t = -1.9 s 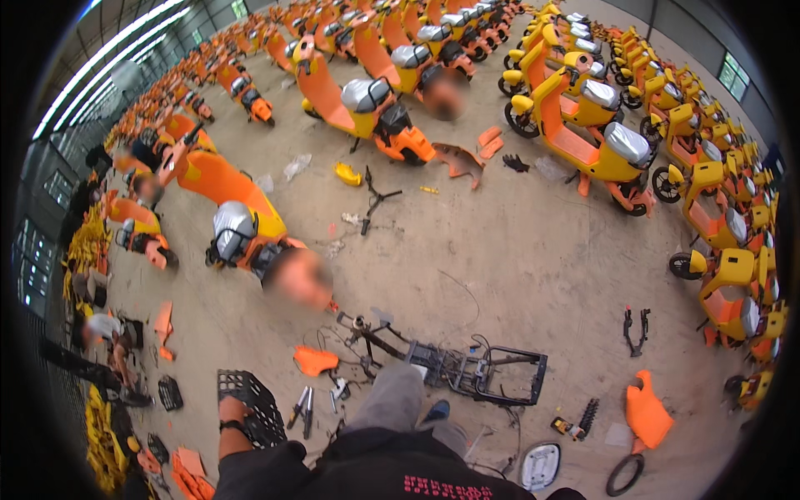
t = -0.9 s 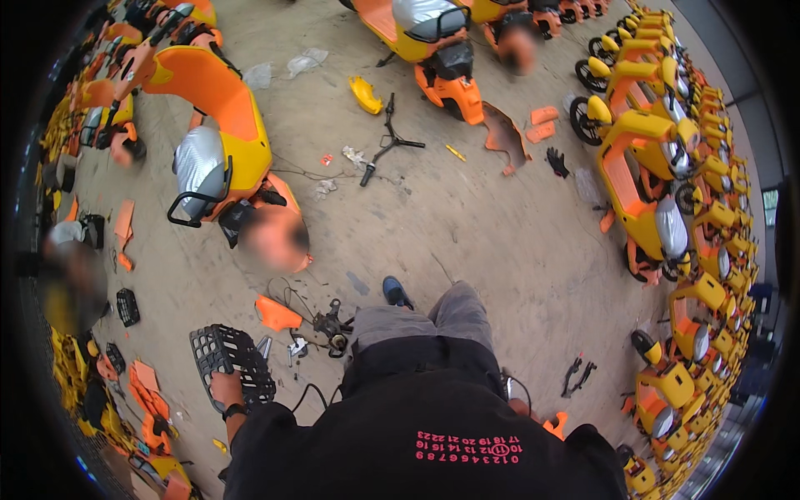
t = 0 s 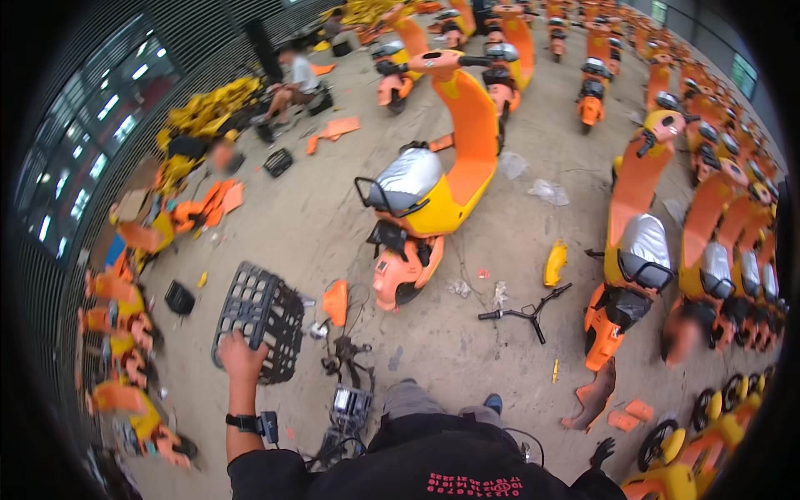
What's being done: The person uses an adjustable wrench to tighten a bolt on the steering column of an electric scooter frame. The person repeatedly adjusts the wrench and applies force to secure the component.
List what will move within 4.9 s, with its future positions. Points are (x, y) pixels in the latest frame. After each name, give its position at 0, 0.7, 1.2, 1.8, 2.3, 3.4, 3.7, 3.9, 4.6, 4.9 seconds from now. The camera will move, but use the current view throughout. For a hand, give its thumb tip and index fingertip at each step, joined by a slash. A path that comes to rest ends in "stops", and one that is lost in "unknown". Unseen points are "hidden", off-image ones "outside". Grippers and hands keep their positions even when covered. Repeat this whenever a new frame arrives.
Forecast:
black plastic basket: (260, 321) (333, 466) outside outside (406, 402) hidden hidden (430, 382) stops
silver adjustable wrench: hidden hidden hidden hidden (535, 298) (401, 332) (394, 338) (399, 350) (393, 370) (384, 378)
left hand: (262, 347)/(240, 334) (351, 484)/(325, 474) outside outside (418, 422)/(406, 415) (449, 379)/(451, 374) (430, 359)/(429, 354) (413, 355)/(412, 353) (355, 375)/(363, 361) (346, 389)/(357, 368)
right hand: (524, 467)/(525, 470) (574, 450)/(577, 449) (582, 430)/(586, 425) (585, 397)/(587, 393) (543, 307)/(550, 302) (395, 333)/(400, 333) (384, 332)/(389, 338) (386, 341)/(392, 355) (380, 359)/(386, 377) (364, 373)/(371, 383)

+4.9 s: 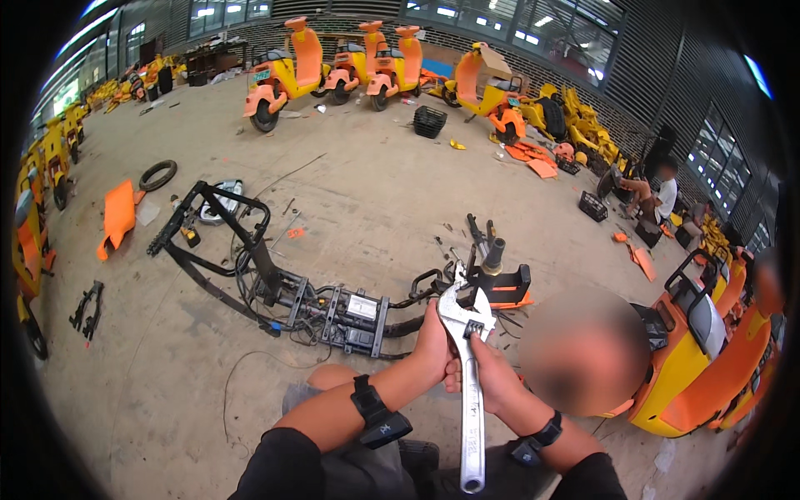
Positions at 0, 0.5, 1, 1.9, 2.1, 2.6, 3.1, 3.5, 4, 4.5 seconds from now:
silver adjustable wrench: (470, 375) (494, 351) (483, 336) (548, 307) (573, 307) (541, 343) (549, 323) (545, 317) (541, 323) (527, 331)
left hand: (436, 295)/(486, 318) (458, 285)/(498, 296) (456, 306)/(458, 299) (505, 259)/(548, 253) (553, 323)/(571, 324) (548, 376)/(544, 399) (440, 251)/(441, 243) (462, 249)/(479, 239) (465, 250)/(483, 241) (466, 250)/(484, 243)
right hand: (478, 333)/(453, 350) (506, 318)/(479, 342) (489, 316)/(463, 336) (568, 291)/(542, 297) (582, 277)/(570, 295) (545, 305)/(533, 313) (527, 290)/(526, 303) (522, 284)/(520, 300) (520, 287)/(520, 306) (511, 286)/(510, 306)

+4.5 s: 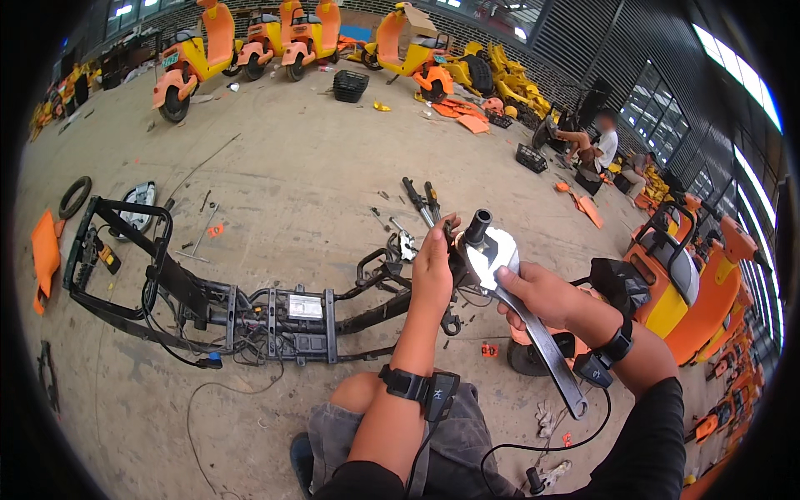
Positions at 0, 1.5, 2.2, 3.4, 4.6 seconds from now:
silver adjustable wrench: (525, 319) (528, 315) (535, 305) (531, 313) (527, 312)

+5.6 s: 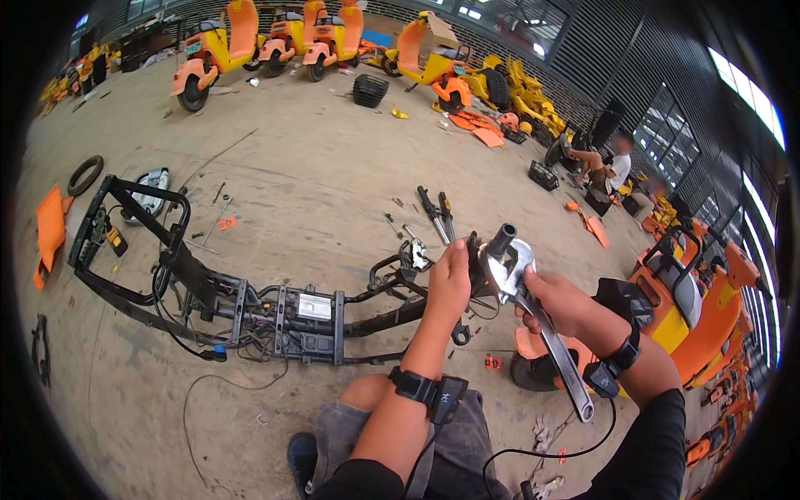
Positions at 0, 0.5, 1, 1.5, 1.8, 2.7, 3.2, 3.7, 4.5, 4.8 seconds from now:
silver adjustable wrench: (540, 322) (546, 327) (545, 327) (547, 330) (546, 323) (547, 329) (549, 330) (535, 293) (530, 267) (550, 269)
left hand: (459, 240)/(478, 244) (490, 260)/(478, 238) (488, 257)/(479, 239) (488, 256)/(480, 241) (489, 255)/(480, 242) (487, 255)/(480, 241) (476, 253)/(469, 241) (466, 253)/(456, 240) (458, 252)/(446, 244) (468, 253)/(465, 255)
right hand: (524, 273)/(516, 296) (522, 276)/(519, 298) (523, 279)/(517, 301) (522, 278)/(516, 300) (522, 273)/(517, 298) (522, 279)/(516, 301) (516, 275)/(512, 303) (513, 264)/(520, 293) (514, 255)/(530, 277) (529, 258)/(535, 276)

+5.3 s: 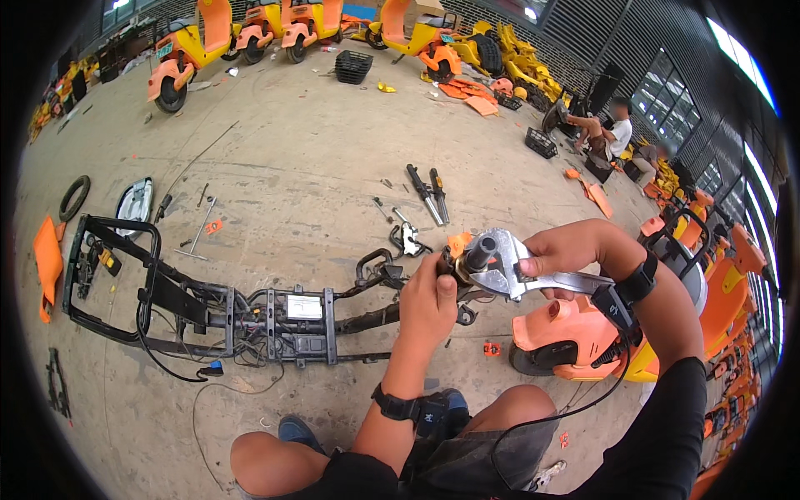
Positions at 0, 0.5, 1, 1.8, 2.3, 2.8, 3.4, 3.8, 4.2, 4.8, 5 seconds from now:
silver adjustable wrench: (544, 275) (544, 275) (543, 276) (526, 268) (557, 277) (539, 270) (546, 273) (556, 275) (550, 277) (537, 270) (542, 272)
left hand: (455, 271)/(445, 256) (501, 293)/(464, 219) (453, 300)/(451, 300) (511, 277)/(531, 268) (505, 271)/(529, 267) (504, 269)/(531, 264) (441, 219)/(448, 222) (462, 231)/(463, 226) (456, 285)/(441, 239) (406, 286)/(388, 264) (398, 322)/(381, 301)
right hand: (517, 266)/(523, 284) (516, 265)/(527, 281) (517, 265)/(535, 281) (513, 264)/(537, 270) stops

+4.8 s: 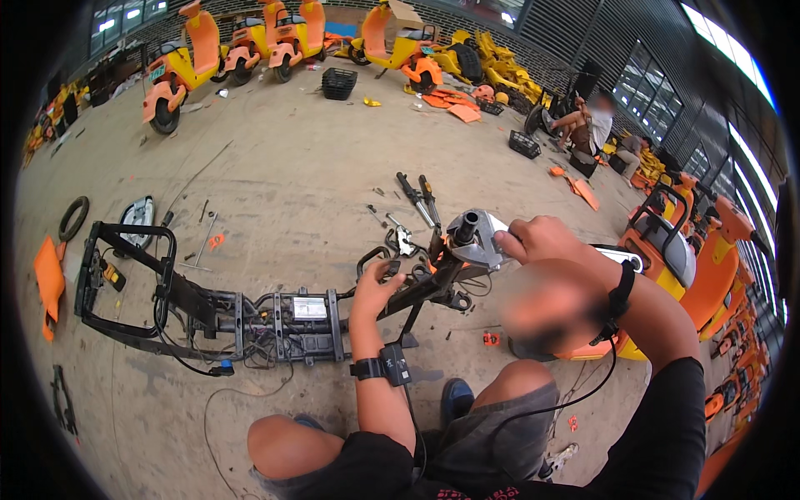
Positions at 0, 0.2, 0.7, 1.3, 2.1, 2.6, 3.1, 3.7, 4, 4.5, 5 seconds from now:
silver adjustable wrench: (525, 247) (530, 249) (534, 249) (536, 249) (520, 247) (552, 250) (544, 248) (545, 250) (540, 253) (539, 260) (536, 262)
left hand: (411, 278)/(393, 261) (405, 316)/(388, 299) (401, 307)/(389, 283) (449, 299)/(437, 275) (446, 298)/(437, 275) (446, 296)/(436, 274) (439, 291)/(441, 273) (444, 298)/(430, 276) (564, 307)/(558, 285) (580, 263)/(581, 263) (573, 271)/(574, 260)
right hand: (503, 239)/(523, 247) (504, 240)/(525, 247) (503, 238)/(523, 245) (505, 239)/(525, 248) (503, 255)/(528, 241) (530, 248)/(526, 235) (525, 250)/(529, 238) (523, 250)/(528, 237) (526, 259)/(530, 241) (490, 332)/(496, 282) (433, 420)/(442, 387)

